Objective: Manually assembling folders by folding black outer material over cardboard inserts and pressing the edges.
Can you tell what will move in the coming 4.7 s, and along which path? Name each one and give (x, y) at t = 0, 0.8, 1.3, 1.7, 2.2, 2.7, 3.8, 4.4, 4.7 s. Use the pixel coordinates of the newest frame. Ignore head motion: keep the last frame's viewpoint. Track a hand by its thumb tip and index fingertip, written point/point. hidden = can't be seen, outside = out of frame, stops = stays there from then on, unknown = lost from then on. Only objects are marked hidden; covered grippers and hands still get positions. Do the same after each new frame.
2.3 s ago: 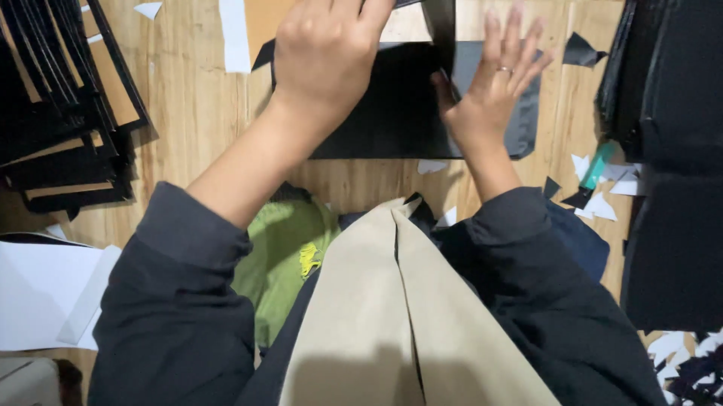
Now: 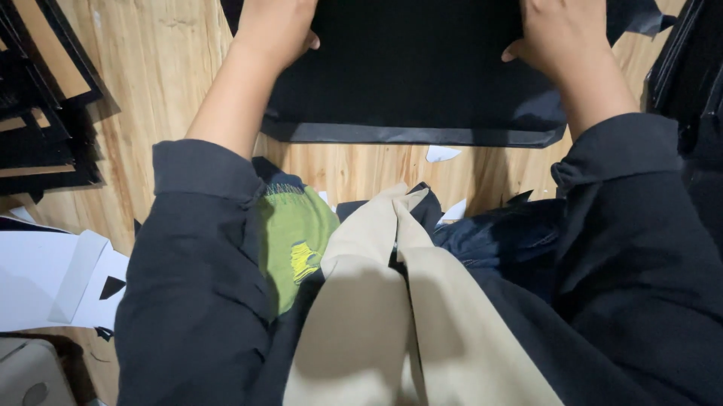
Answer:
black folder cover with cardboard inserts: hidden hidden hidden outside outside outside outside (415, 183) (410, 184)

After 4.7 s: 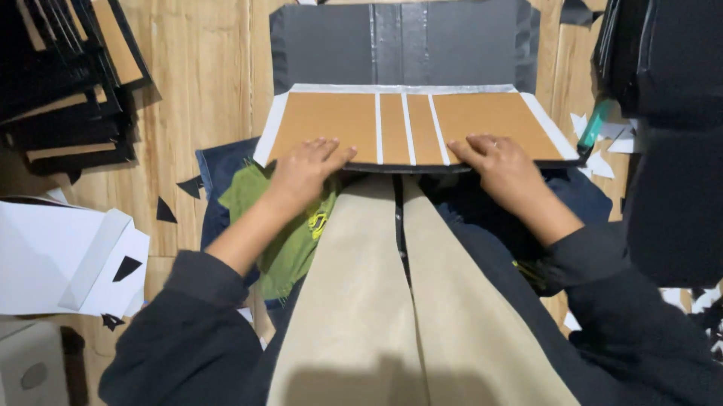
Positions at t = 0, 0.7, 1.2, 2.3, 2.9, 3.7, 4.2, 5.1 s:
black folder cover with cardboard inserts: (407, 129) (412, 14) (405, 18) (404, 46) (407, 46) (431, 21) stops
left hand: (329, 162)/(352, 152) (321, 8)/outside (327, 21)/outside (398, 122)/(416, 80) (400, 119)/(419, 91) (404, 94)/(411, 68) (380, 28)/(371, 7) outside

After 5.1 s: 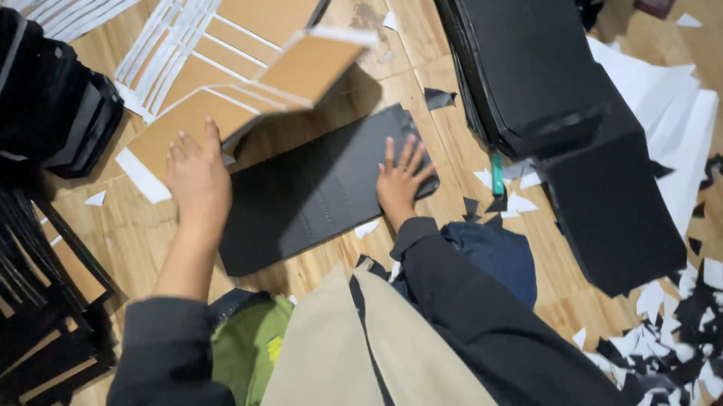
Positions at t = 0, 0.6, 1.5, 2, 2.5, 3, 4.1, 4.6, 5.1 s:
black folder cover with cardboard inserts: (243, 104) (326, 222) (272, 188) (277, 172) (296, 187) (301, 192) stops
black folder cover with cardboard inserts: (249, 39) (249, 39) (249, 39) (249, 39) (249, 39) (249, 39) (249, 39) (249, 39) (209, 71)
left hand: (203, 148)/(211, 126) (251, 282)/(270, 255) (213, 201)/(203, 176) (232, 195)/(210, 145) (246, 212)/(231, 164) (252, 219)/(237, 172) (318, 206)/(299, 184) (286, 159)/(278, 152) (221, 119)/(221, 105)
right hand: (376, 170)/(390, 144) (380, 224)/(369, 214) (361, 149)/(346, 125) (350, 137)/(314, 100) (361, 162)/(334, 125) (363, 168)/(336, 131) (373, 175)/(382, 158) (392, 174)/(380, 150) (389, 172)/(381, 151)

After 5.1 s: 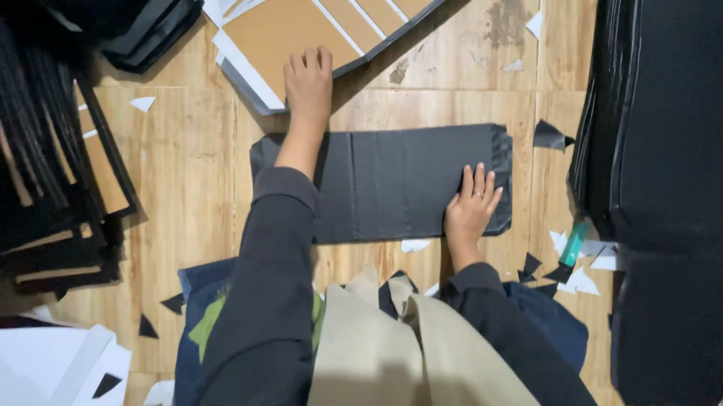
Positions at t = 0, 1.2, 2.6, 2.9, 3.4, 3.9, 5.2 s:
black folder cover with cardboard inserts: (339, 20) (380, 236) (389, 180) (391, 181) (388, 183) (381, 188) (381, 188)
left hand: (312, 68)/(320, 53) (283, 285)/(308, 275) (311, 169)/(306, 132) (312, 172)/(308, 134) (366, 207)/(363, 165) (378, 205)/(375, 177) (305, 102)/(301, 70)
right hand: (464, 194)/(468, 170) (452, 277)/(428, 268) (437, 168)/(424, 123) (439, 175)/(427, 129) (441, 175)/(428, 129) (378, 200)/(380, 190) (461, 197)/(496, 184)

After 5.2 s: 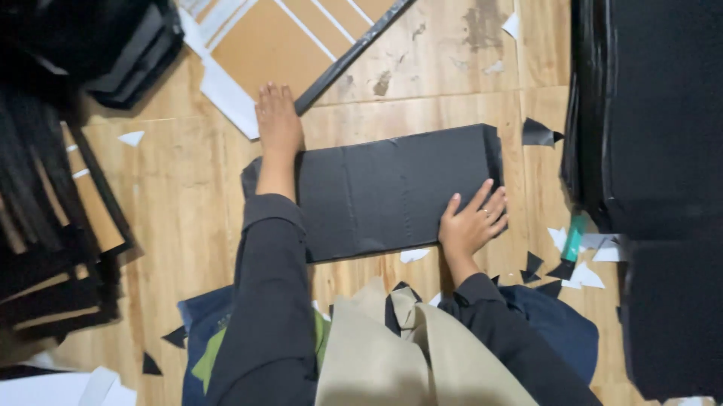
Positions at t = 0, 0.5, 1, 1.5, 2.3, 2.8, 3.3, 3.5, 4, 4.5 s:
black folder cover with cardboard inserts: (305, 34) (292, 41) (330, 176) (374, 269) (358, 202) (358, 190) (367, 198) stops
left hand: (291, 118)/(284, 87) (267, 91)/(275, 84) (260, 236)/(282, 213) (285, 310)/(302, 297) (269, 192)/(250, 166) (284, 182)/(265, 151) (294, 190)/(284, 160) (336, 210)/(327, 168) (374, 215)/(362, 187) (397, 253)/(393, 209)
right hand: (455, 199)/(489, 182) (458, 197)/(489, 184) (436, 189)/(431, 161) (452, 288)/(437, 283) (459, 174)/(439, 145) (436, 170)/(415, 124) (438, 182)/(416, 133) (439, 182)/(415, 132) (388, 195)/(399, 178) (456, 182)/(471, 163)

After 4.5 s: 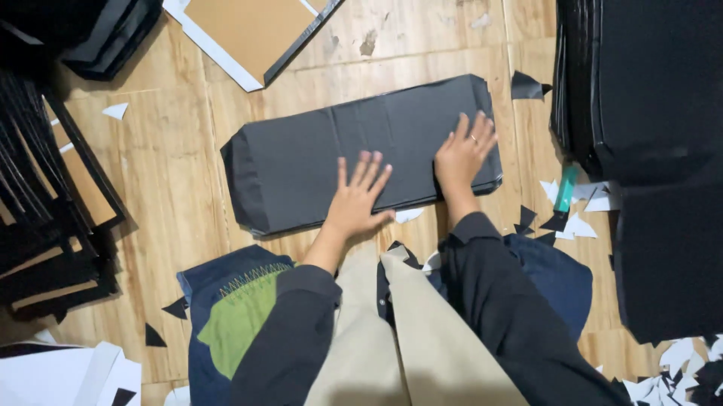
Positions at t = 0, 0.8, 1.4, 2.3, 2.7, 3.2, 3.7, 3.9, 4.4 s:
black folder cover with cardboard inserts: (254, 28) (254, 28) outside (323, 260) (352, 301) (340, 199) (346, 160) (353, 160) (356, 162)
left hand: (394, 207)/(388, 162) (389, 209)/(390, 171) (271, 41)/(271, 26) (278, 247)/(298, 228) (299, 268)/(294, 240) (274, 155)/(262, 106) (291, 157)/(277, 94) (296, 165)/(283, 104) (294, 165)/(292, 116)
right hand: (451, 136)/(465, 115) (387, 122)/(391, 96) (391, 121)/(394, 94) (450, 185)/(428, 179) (475, 249)/(451, 234) (435, 132)/(427, 87) (424, 134)/(412, 81) (423, 143)/(409, 91) (421, 147)/(407, 94)

